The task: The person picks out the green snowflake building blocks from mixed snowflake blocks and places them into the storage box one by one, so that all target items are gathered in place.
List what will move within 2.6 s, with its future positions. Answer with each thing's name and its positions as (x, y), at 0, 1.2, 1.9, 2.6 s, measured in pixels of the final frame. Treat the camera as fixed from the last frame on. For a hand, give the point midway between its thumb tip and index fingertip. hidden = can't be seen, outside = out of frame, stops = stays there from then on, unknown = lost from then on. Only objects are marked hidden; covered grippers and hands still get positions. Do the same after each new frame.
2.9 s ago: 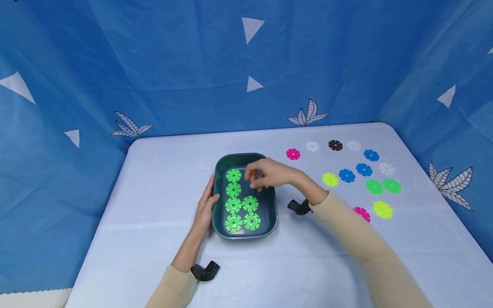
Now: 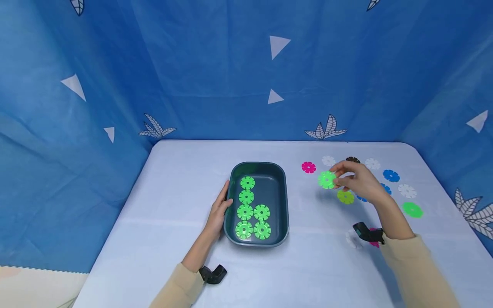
green snowflake block: (327, 180) (261, 191) (262, 196) (261, 197)
right hand: (334, 176) (262, 187) (263, 192) (263, 193)

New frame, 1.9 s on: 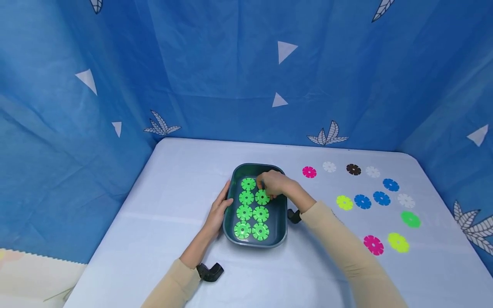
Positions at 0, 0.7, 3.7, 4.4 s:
green snowflake block: (411, 219) (411, 219) (408, 215) (338, 174)
right hand: (264, 193) (263, 195) (421, 215) (344, 172)

